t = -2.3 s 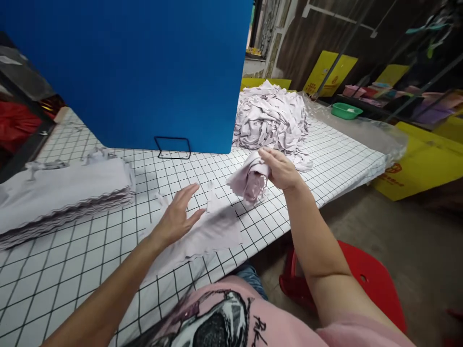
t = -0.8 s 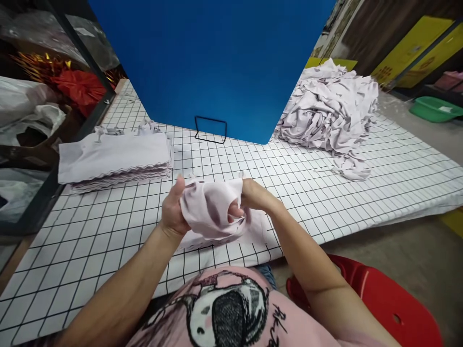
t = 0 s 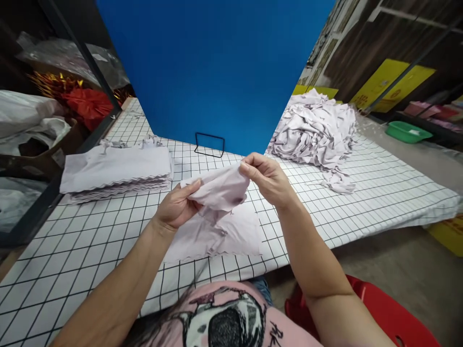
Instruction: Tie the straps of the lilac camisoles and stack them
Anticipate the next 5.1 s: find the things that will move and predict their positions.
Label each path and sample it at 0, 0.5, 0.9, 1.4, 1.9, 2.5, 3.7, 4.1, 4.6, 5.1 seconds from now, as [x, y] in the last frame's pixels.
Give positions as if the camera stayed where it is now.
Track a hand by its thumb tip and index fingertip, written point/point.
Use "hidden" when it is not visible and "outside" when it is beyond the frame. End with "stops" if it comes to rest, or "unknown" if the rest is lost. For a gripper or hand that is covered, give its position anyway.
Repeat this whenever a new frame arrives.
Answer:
lilac camisole: [221, 189] [191, 169] [200, 173] [222, 166] [214, 164] [190, 181] [179, 178] [204, 185] [240, 172] [235, 166]
left hand: [199, 179]/[209, 173] [136, 133]/[147, 129] [173, 144]/[189, 139] [210, 161]/[213, 163] [197, 177]/[198, 172] [184, 149]/[188, 144] [168, 136]/[172, 142] [213, 149]/[217, 156] [203, 209]/[205, 216] [198, 195]/[197, 196]
right hand: [244, 162]/[245, 174] [243, 177]/[245, 183] [230, 154]/[228, 161] [219, 141]/[221, 149] [240, 129]/[239, 135] [202, 186]/[196, 172] [262, 154]/[258, 156] [199, 159]/[202, 154] [263, 100]/[269, 118] [263, 116]/[267, 121]

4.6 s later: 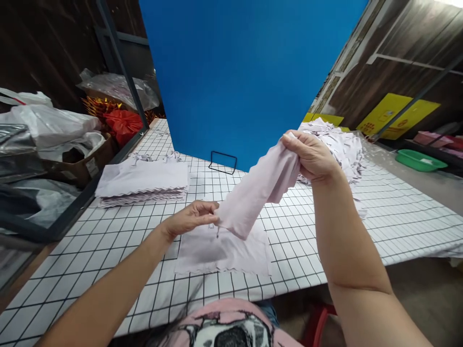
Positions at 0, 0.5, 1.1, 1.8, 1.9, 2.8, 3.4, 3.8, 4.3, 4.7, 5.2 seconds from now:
lilac camisole: [257, 189] [252, 183] [234, 186] [235, 199] [239, 200] [234, 196] [207, 190] [203, 179] [209, 180] [222, 176] [222, 181]
left hand: [221, 220]/[222, 227] [222, 206]/[220, 207] [233, 159]/[234, 163] [239, 175]/[233, 183] [236, 169]/[232, 175] [239, 154]/[227, 164] [182, 131]/[179, 142] [147, 150]/[144, 152] unknown
right hand: [280, 134]/[283, 146] [276, 143]/[280, 147] [246, 200]/[236, 203] [261, 181]/[256, 185] [258, 182]/[255, 188] [244, 170]/[229, 163] [244, 187]/[241, 189] [263, 184]/[259, 188] [262, 173]/[267, 174] [276, 158]/[278, 147] [284, 157]/[296, 156]

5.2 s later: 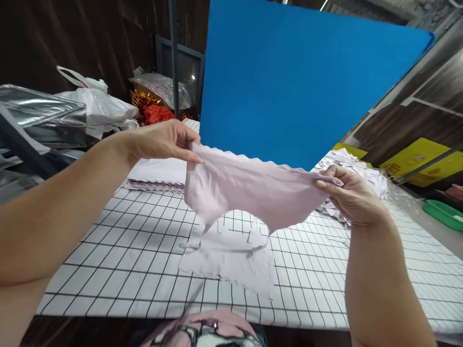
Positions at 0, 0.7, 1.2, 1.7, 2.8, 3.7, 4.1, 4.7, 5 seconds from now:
lilac camisole: [253, 191] [258, 202] [240, 162] [243, 158] [242, 179] [240, 227] [235, 244] [260, 247] [257, 239]
left hand: [199, 163]/[197, 156] [271, 178]/[261, 182] [251, 117]/[255, 113] unknown
right hand: [319, 182]/[330, 184] [269, 172]/[265, 165] [256, 203]/[253, 203] [314, 177]/[316, 176] [287, 185]/[288, 180] [285, 257]/[276, 254] [286, 282]/[275, 279] [250, 217]/[242, 199] [251, 202]/[249, 201]

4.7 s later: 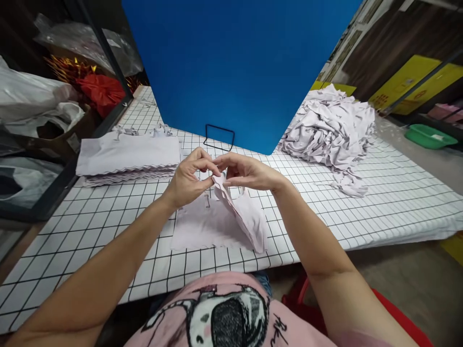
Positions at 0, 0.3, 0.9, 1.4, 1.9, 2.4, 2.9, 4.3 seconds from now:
lilac camisole: [240, 212] [236, 205] [234, 126] [228, 178] [220, 218] [220, 220] [216, 220] [217, 216]
left hand: [218, 178]/[222, 179] [222, 177]/[221, 164] [192, 114]/[184, 114] [186, 179]/[188, 175] [174, 230]/[187, 228] [175, 234]/[183, 235] [249, 212]/[255, 205] [255, 214]/[258, 204]
right hand: [223, 185]/[211, 167] [222, 167]/[220, 167] [283, 95]/[285, 108] [275, 188]/[274, 186] [265, 243]/[260, 242] [267, 249]/[263, 240] [254, 176]/[260, 178] [278, 209]/[278, 216]

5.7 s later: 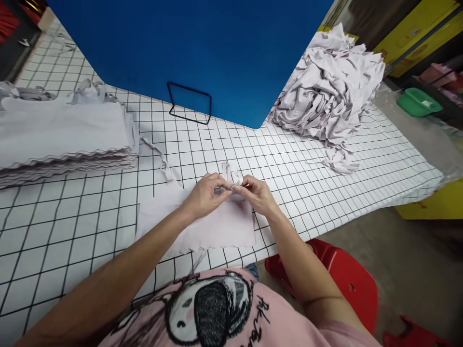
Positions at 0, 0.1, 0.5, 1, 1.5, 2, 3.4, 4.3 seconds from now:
lilac camisole: [199, 221] [199, 222] [198, 224] [197, 224] [195, 224] [195, 225] [205, 224] [189, 225]
left hand: [232, 194]/[231, 193] [229, 205]/[226, 201] [226, 208]/[220, 209] [226, 208]/[220, 212] [223, 207]/[219, 211] [222, 207]/[216, 210] [175, 239]/[190, 217] [182, 221]/[186, 195]
right hand: [236, 188]/[240, 191] [233, 192]/[238, 196] [228, 203]/[234, 206] [228, 206]/[232, 208] [225, 205]/[230, 209] [222, 204]/[226, 206] [235, 207]/[232, 188] [153, 162]/[163, 169]

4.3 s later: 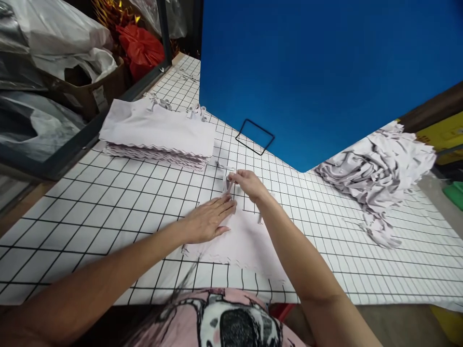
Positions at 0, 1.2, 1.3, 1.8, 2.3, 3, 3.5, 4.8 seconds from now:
left hand: [230, 229]/[238, 208] [236, 202]/[232, 209] [236, 201]/[232, 207] [241, 190]/[236, 196] [237, 193]/[238, 195] [237, 199]/[237, 197] [231, 218]/[228, 217] [228, 216]/[220, 218]
right hand: [228, 173]/[232, 181] [244, 190]/[236, 182] [244, 190]/[240, 185] [239, 193]/[243, 193] [237, 197]/[242, 193] [239, 198]/[239, 204] [235, 211]/[238, 216] [229, 212]/[231, 218]

